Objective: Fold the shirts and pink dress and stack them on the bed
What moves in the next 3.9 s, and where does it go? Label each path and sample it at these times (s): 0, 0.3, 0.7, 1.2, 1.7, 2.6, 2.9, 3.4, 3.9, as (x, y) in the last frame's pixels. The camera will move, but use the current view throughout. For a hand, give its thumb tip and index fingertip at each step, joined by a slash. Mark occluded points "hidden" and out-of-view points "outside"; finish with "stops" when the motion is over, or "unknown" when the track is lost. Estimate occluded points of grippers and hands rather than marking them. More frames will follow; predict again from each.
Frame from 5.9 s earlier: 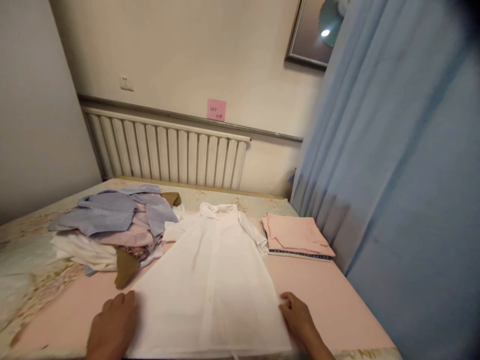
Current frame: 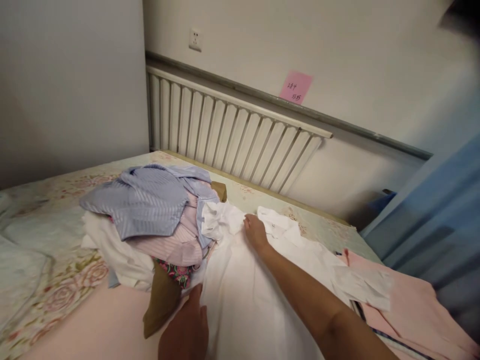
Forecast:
white short-sleeved shirt: (259, 292) (253, 283) (253, 282) (258, 289) (262, 301) (271, 315) (276, 326) (281, 332) (275, 324)
left hand: (197, 307)/(199, 287) (200, 308)/(200, 288) (201, 309)/(200, 289) (201, 307)/(202, 287) (196, 299)/(200, 290) (194, 296)/(193, 288) (188, 306)/(186, 295) (172, 329)/(165, 318) outside
right hand: (245, 221)/(242, 217) (241, 212)/(241, 209) (246, 211)/(244, 209) (239, 241)/(239, 231) (231, 268)/(233, 251) outside/(247, 359) outside outside unknown

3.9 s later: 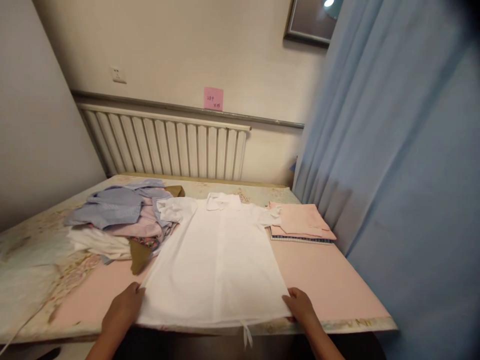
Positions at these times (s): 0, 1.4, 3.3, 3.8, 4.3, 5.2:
white short-sleeved shirt: (216, 255) (222, 248) (216, 242) (218, 242) (218, 237) (218, 242)
left hand: (143, 287)/(141, 293) (220, 264)/(220, 251) unknown

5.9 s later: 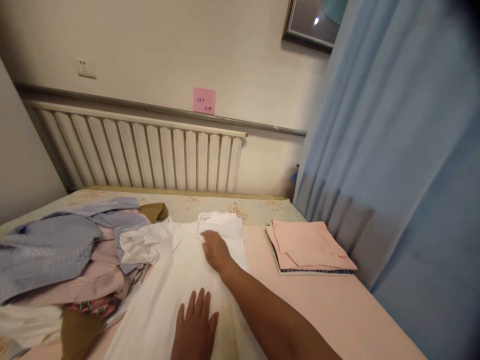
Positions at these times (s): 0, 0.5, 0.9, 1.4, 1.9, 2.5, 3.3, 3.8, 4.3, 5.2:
white short-sleeved shirt: (197, 285) (196, 297) (193, 323) (196, 333) (192, 338) (192, 338) (193, 302) (193, 283) (196, 267) (198, 265)
left hand: (213, 315)/(210, 294) (213, 315)/(210, 295) (199, 334)/(202, 317) outside outside outside (238, 327)/(242, 304) (248, 285)/(249, 271) (249, 288)/(250, 272) (251, 293)/(251, 274)
right hand: (208, 242)/(203, 236) (259, 318)/(252, 299) (270, 337)/(260, 318) outside/(269, 355) outside outside (255, 348)/(247, 323) (250, 339)/(246, 308) unknown

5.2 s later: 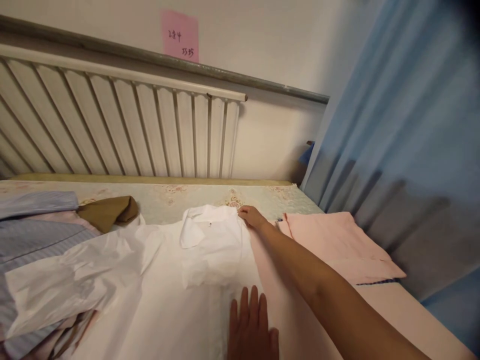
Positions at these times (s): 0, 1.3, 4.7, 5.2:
white short-sleeved shirt: (184, 288) (184, 301) (189, 333) (184, 349)
left hand: (268, 328)/(264, 295) (276, 334)/(269, 299) unknown
right hand: (238, 213)/(238, 217) (237, 218)/(237, 220) (243, 229)/(237, 226) (249, 254)/(245, 246)

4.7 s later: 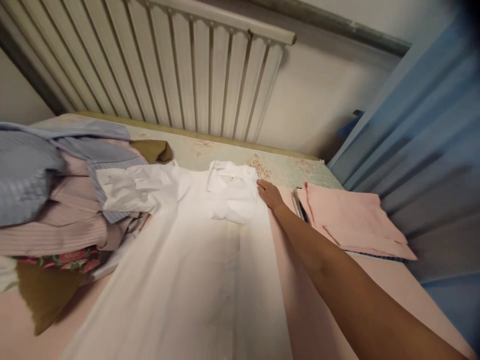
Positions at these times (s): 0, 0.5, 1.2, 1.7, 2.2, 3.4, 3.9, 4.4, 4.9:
white short-sleeved shirt: (206, 250) (203, 257) (193, 273) stops
right hand: (260, 187)/(255, 184) (263, 207)/(259, 201) (258, 254)/(254, 238) (257, 266)/(252, 250) stops

